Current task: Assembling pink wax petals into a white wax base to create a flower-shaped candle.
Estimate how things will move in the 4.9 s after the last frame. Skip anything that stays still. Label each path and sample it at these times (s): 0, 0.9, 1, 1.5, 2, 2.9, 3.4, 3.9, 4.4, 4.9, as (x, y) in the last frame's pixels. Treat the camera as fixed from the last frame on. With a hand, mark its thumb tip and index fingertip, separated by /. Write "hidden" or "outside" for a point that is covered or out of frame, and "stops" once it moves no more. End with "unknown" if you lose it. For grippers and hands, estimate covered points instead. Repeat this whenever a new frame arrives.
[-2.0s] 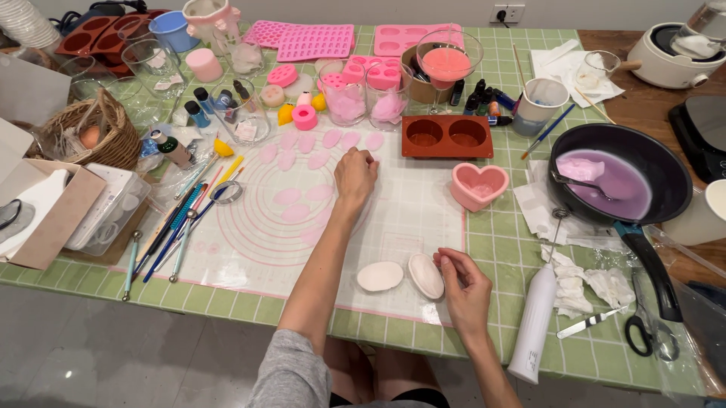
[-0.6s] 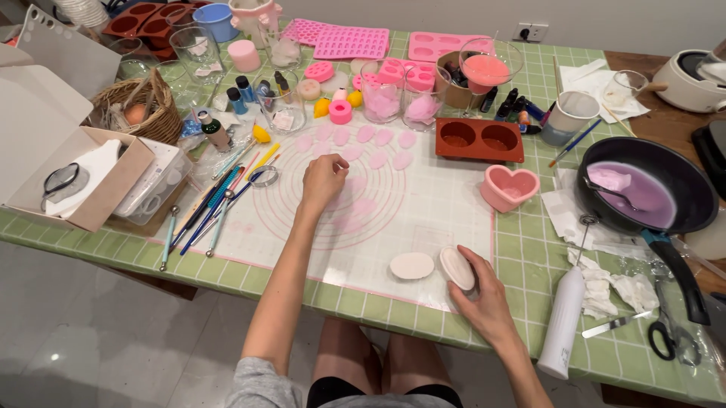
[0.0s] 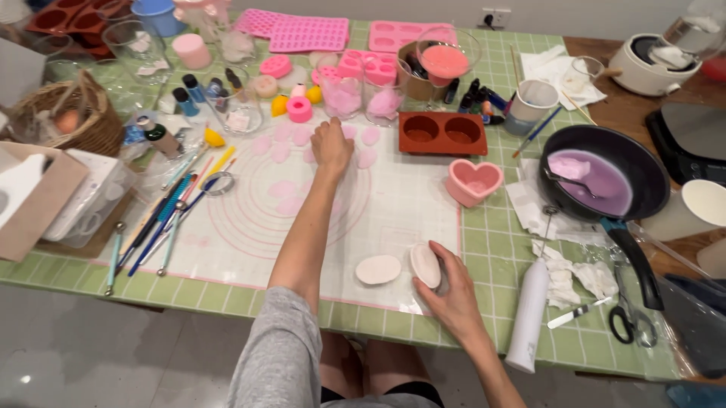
small pink wax petal: (349, 131) (352, 129) (352, 129) (420, 219) (416, 241) (412, 241) (410, 238) (412, 240) (421, 239) (348, 154)
left hand: (350, 142)/(338, 126) (355, 137)/(343, 117) (352, 136)/(344, 116) (416, 232)/(406, 210) (413, 248)/(409, 237) (410, 249)/(406, 236) (405, 243)/(404, 232) (405, 242)/(405, 231) (409, 246)/(408, 230) (345, 156)/(346, 151)
right hand: (416, 281)/(433, 243) (414, 280)/(432, 241) (414, 281)/(432, 241) (434, 241)/(433, 220) (422, 250)/(421, 232) (418, 252)/(422, 235) (415, 255)/(420, 240) (417, 257)/(423, 239) (420, 255)/(429, 240) (422, 256)/(430, 234)

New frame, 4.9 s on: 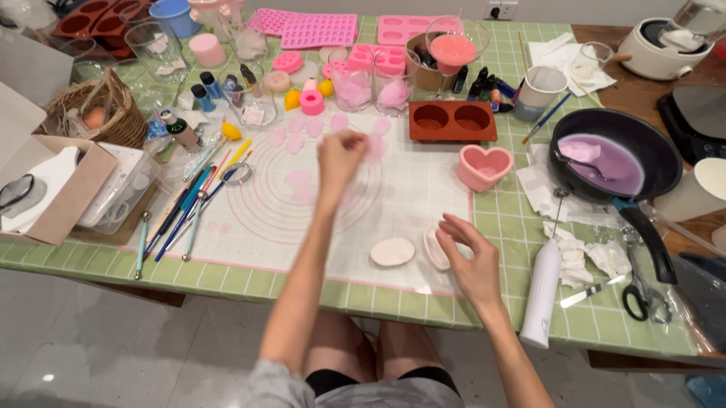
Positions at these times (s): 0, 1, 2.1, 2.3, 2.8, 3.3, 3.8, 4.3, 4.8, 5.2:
white oval petal mold, concave half: (436, 249) (442, 242) (419, 223) stops
small pink wax petal: (365, 142) (357, 129) stops
left hand: (363, 144)/(364, 138) (338, 102)/(338, 98) (293, 217)/(295, 208) (297, 220)/(300, 211) (310, 224)/(314, 209) (314, 229)/(310, 207) (312, 220)/(302, 200) (304, 221)/(303, 216) (303, 230)/(303, 223) (304, 221)/(300, 218)
right hand: (439, 236)/(447, 216) (432, 267)/(445, 225) (409, 236)/(426, 201) stops

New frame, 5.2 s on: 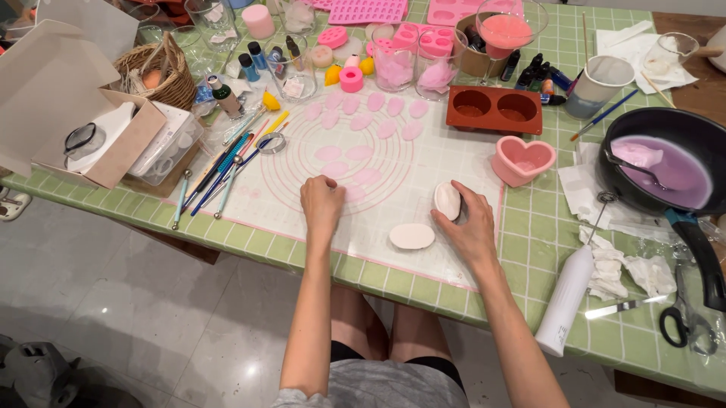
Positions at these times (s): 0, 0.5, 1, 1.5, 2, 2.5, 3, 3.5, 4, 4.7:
white oval petal mold, concave half: (447, 201) (475, 225) stops
pink wax petal: (353, 193) (377, 192) (479, 225) (481, 227) (480, 227) (480, 227) (477, 232) stops
left hand: (336, 189)/(332, 186) (364, 186)/(361, 185) (477, 206)/(477, 201) (466, 247)/(471, 242) (464, 249)/(472, 241) (466, 251)/(477, 238) (456, 249)/(468, 240) (459, 248)/(462, 246) (458, 246)/(465, 245) (459, 250)/(475, 238)
right hand: (433, 215)/(454, 183) (456, 240)/(490, 207) (462, 255)/(499, 217) (468, 257)/(499, 217) (469, 258)/(495, 220) (469, 262)/(483, 224) (464, 256)/(484, 225) (465, 256)/(491, 222) (465, 257)/(486, 223) (467, 256)/(497, 223)

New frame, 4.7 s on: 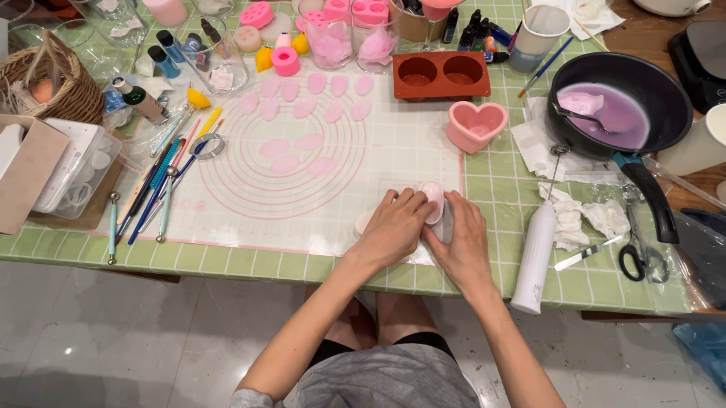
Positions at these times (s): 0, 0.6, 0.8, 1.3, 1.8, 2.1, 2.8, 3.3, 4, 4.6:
white oval petal mold, top half: (363, 224) (363, 224) (363, 224) (363, 224) (387, 222) (393, 202) (412, 182) (421, 191) (432, 201) (432, 204)
left hand: (417, 227)/(430, 212) (416, 225)/(430, 209) (417, 221)/(429, 208) (410, 216)/(424, 202) (383, 237)/(379, 204) (391, 213)/(385, 197) (412, 191)/(425, 179) (408, 188)/(419, 173) (432, 200)/(421, 193) (432, 208)/(415, 190)
right hand: (425, 231)/(449, 193) (424, 231)/(439, 198) (424, 232)/(437, 200) (423, 233)/(442, 198) (487, 208)/(476, 217) (477, 211)/(472, 204) (463, 215)/(468, 197) (460, 215)/(464, 198) (448, 218)/(447, 204) (431, 222)/(452, 200)

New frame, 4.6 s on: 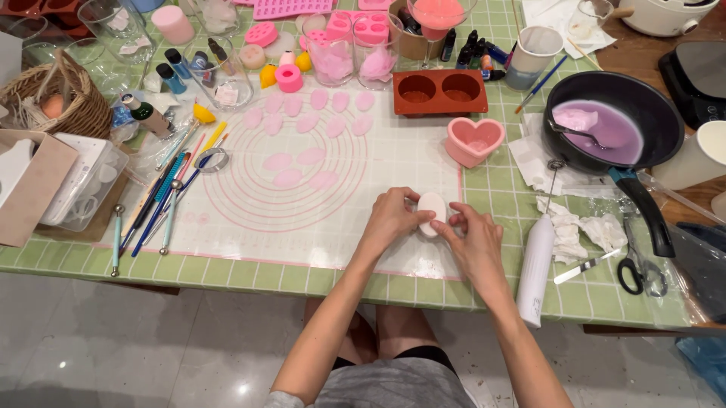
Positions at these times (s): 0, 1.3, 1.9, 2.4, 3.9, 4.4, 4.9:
white oval petal mold, concave half: (432, 221) (412, 223) (412, 223) (414, 218) (431, 198) (437, 209) (442, 208)
white oval petal mold, top half: (431, 212) (413, 216) (413, 216) (414, 211) (433, 208) (436, 216) (442, 208)
left hand: (432, 215)/(415, 198) (417, 226)/(419, 212) (420, 224)/(416, 209) (420, 216)/(420, 201) (432, 212)/(437, 196) (430, 221)/(430, 212) (438, 216)/(437, 206)
right hand: (431, 229)/(451, 207) (419, 233)/(421, 217) (421, 233)/(422, 214) (419, 234)/(420, 216) (426, 226)/(432, 201) (446, 211)/(439, 196) (462, 204)/(452, 190)

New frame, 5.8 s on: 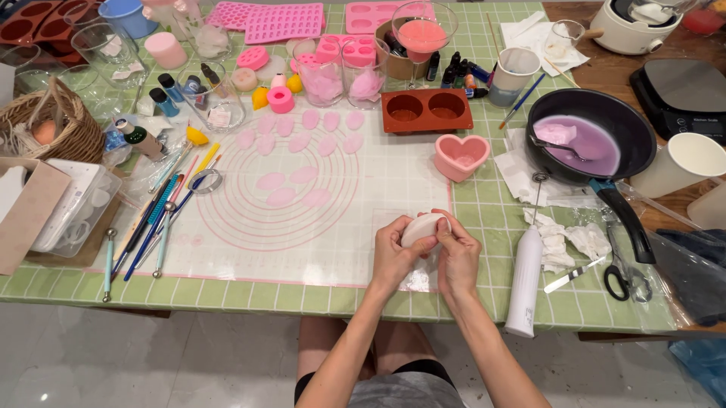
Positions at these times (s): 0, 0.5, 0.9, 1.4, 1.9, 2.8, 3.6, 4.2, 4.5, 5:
white oval petal mold, concave half: (425, 231) (425, 230) (426, 229) (430, 228) (431, 226) (429, 223) (429, 213) (421, 227) (411, 230) (422, 228)
white oval petal mold, top half: (424, 230) (425, 227) (426, 229) (430, 228) (431, 226) (430, 227) (432, 224) (418, 233) (408, 233) (418, 230)
left hand: (434, 238)/(428, 230) (438, 243)/(434, 230) (438, 247)/(436, 227) (435, 242)/(435, 226) (430, 229)/(436, 220) (429, 242)/(432, 224) (424, 228)/(418, 212) (414, 223)/(429, 216) (420, 232)/(420, 220) (412, 209)/(427, 213)
right hand: (443, 221)/(434, 211) (436, 223)/(432, 212) (443, 217)/(435, 209) (450, 213)/(440, 205) (454, 211)/(439, 202) (450, 216)/(439, 203) (425, 234)/(424, 218) (417, 244)/(424, 227) (412, 248)/(418, 230) (413, 241)/(415, 234)

